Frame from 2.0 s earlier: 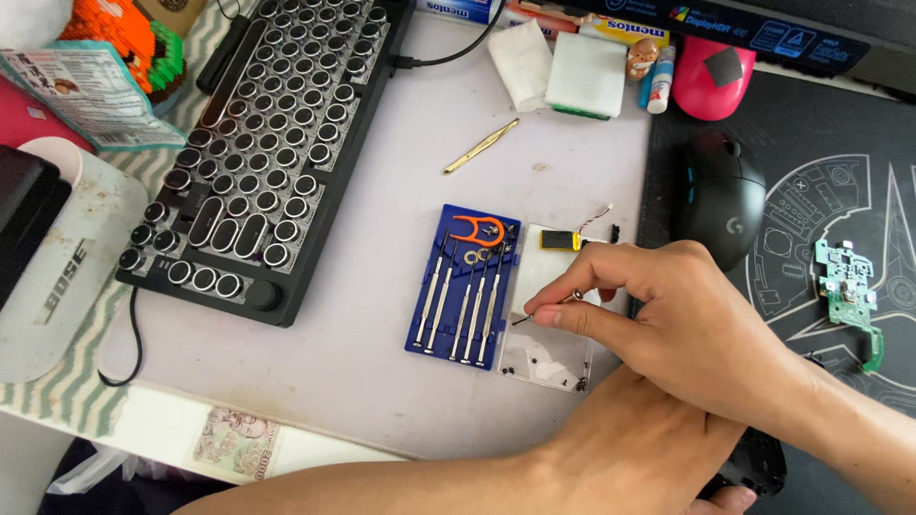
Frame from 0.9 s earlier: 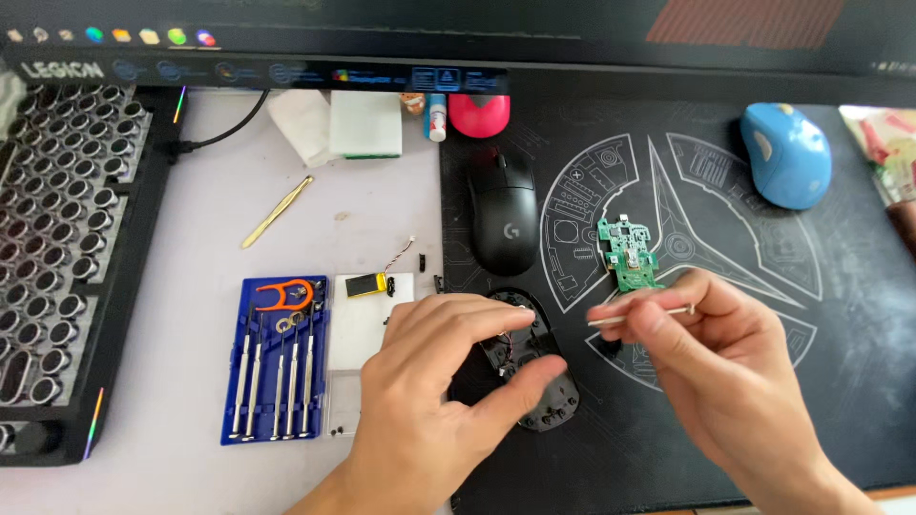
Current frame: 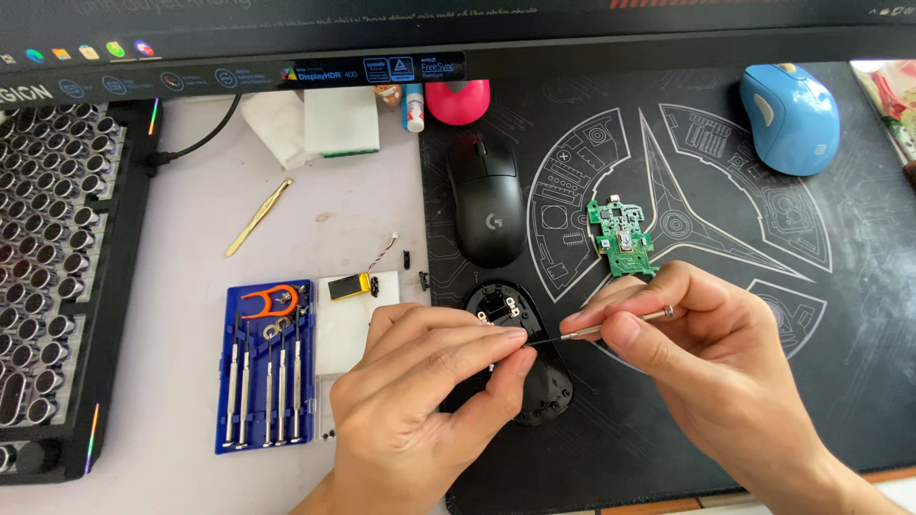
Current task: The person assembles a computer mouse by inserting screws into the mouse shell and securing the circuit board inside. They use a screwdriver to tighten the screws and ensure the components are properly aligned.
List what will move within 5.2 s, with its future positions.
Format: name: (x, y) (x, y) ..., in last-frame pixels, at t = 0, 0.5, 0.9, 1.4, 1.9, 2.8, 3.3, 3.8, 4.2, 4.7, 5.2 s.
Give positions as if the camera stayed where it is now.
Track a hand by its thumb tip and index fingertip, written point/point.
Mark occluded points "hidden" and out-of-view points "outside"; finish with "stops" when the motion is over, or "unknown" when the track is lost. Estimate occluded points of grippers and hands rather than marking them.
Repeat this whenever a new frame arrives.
small silver precision screwdriver: (607, 326) (612, 333) (614, 351) (621, 353) (613, 354) (610, 360) (614, 357) (659, 327) (673, 306) (615, 296) (570, 313)
open black mouse bottom shell: (521, 353) (521, 353) (521, 353) (521, 353) (521, 353) (521, 353) (521, 353) (522, 354) (541, 355) stops
left hand: (528, 343)/(520, 335) (534, 350)/(527, 339) (529, 353)/(525, 340) (543, 356)/(526, 332) (534, 351)/(531, 342) (529, 352)/(526, 339) (532, 349)/(522, 335) (482, 376)/(514, 315) (517, 408)/(505, 332) (510, 409)/(493, 349) (509, 411)/(489, 353)
right hand: (618, 323)/(628, 335) (619, 338)/(633, 340) (600, 359)/(630, 359) (600, 355)/(622, 346) (595, 358)/(615, 345) (595, 366)/(613, 349) (599, 361)/(618, 348) (656, 337)/(681, 330) (675, 310)/(692, 305) (608, 298)/(624, 298) (554, 312)/(562, 313)

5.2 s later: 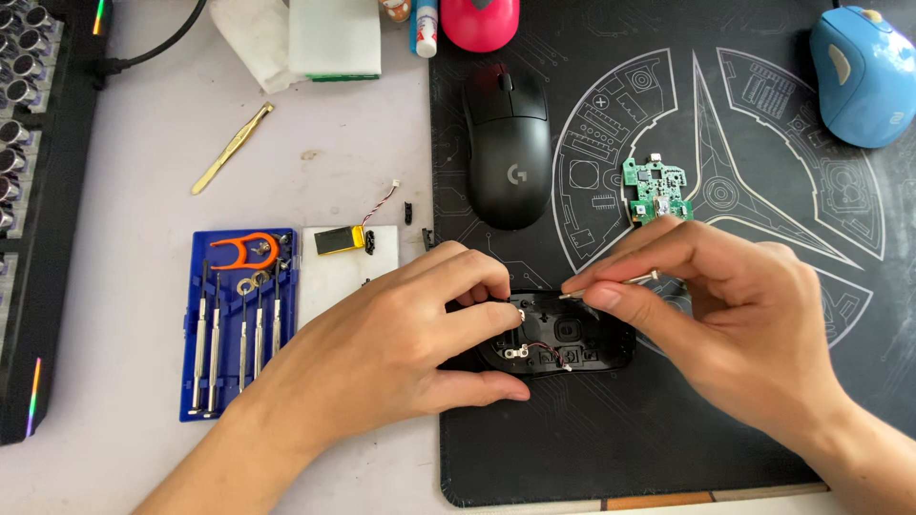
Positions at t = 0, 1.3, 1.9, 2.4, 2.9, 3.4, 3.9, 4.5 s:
small silver precision screwdriver: (607, 288) (596, 299) (591, 298) (591, 294) (585, 288) stops
right hand: (588, 284)/(597, 287) (573, 302)/(577, 299) (572, 299)/(576, 297) (574, 295)/(580, 289) (567, 293)/(580, 285) (569, 280)/(585, 280) stops

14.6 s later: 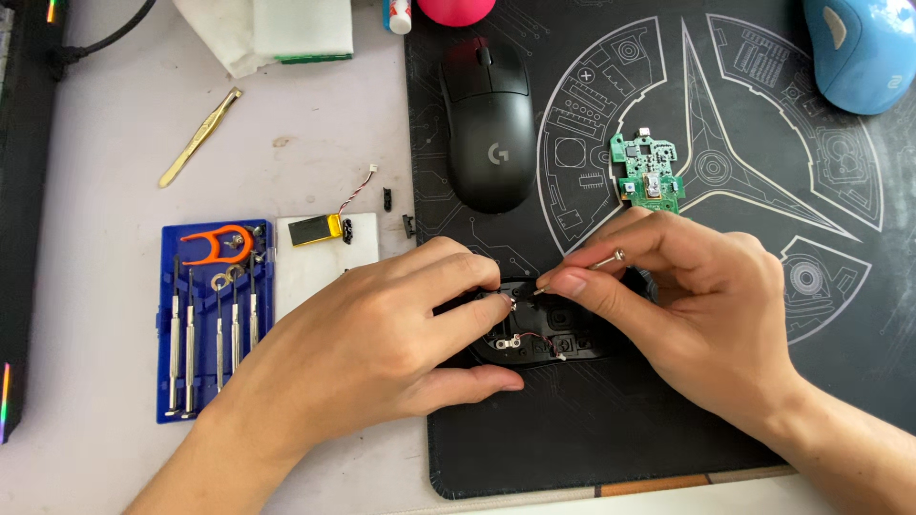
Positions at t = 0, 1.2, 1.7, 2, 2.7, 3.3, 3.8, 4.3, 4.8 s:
small silver precision screwdriver: (580, 273) (572, 287) (568, 292) (558, 295) (559, 292) (567, 306) (597, 308) (623, 309) (646, 310)
open black mouse bottom shell: (548, 322) (548, 325) (547, 327) (548, 330) (550, 330) (548, 335) (536, 348) (550, 337) (552, 310)
left hand: (519, 381)/(495, 310) (523, 377)/(493, 312) (523, 377)/(491, 317) (521, 378)/(489, 318) (522, 380)/(494, 317) (523, 379)/(493, 313) (520, 380)/(485, 321) (518, 382)/(500, 313) (546, 400)/(469, 341)
right hand: (557, 271)/(575, 271) (538, 295)/(562, 280) (536, 299)/(549, 281) (524, 300)/(541, 282) (518, 306)/(553, 288) (509, 307)/(576, 311) (495, 307)/(584, 324) (510, 303)/(586, 301) (628, 317)/(632, 322)

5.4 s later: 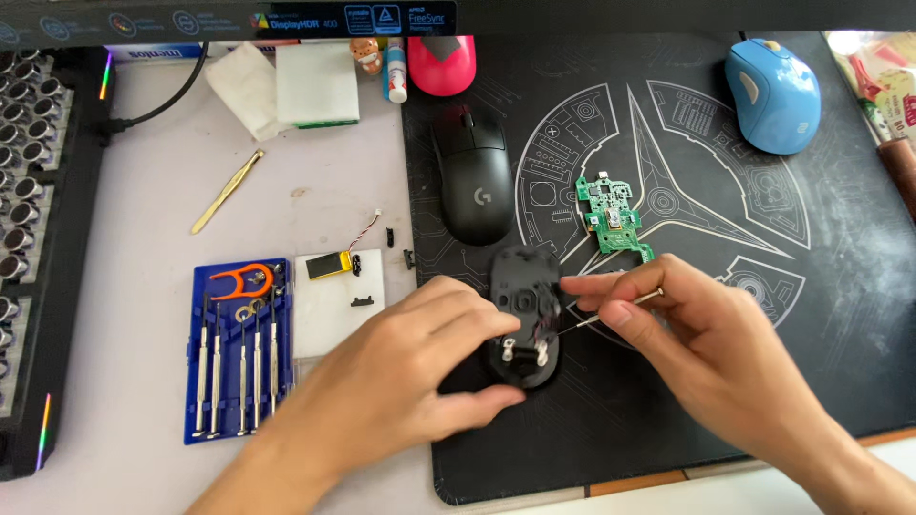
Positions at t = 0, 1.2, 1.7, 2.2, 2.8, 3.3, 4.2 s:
small silver precision screwdriver: (613, 312) (608, 326) (598, 325) (597, 333) (596, 334) (598, 335) hidden
left hand: (517, 401)/(514, 326) (538, 373)/(519, 341) (539, 372)/(522, 343) stops
right hand: (612, 306)/(611, 323) (595, 326)/(599, 322) (579, 327)/(579, 318) (574, 336)/(574, 326) (575, 333)/(576, 323) (569, 334)/(570, 325) (532, 328)/(590, 346)

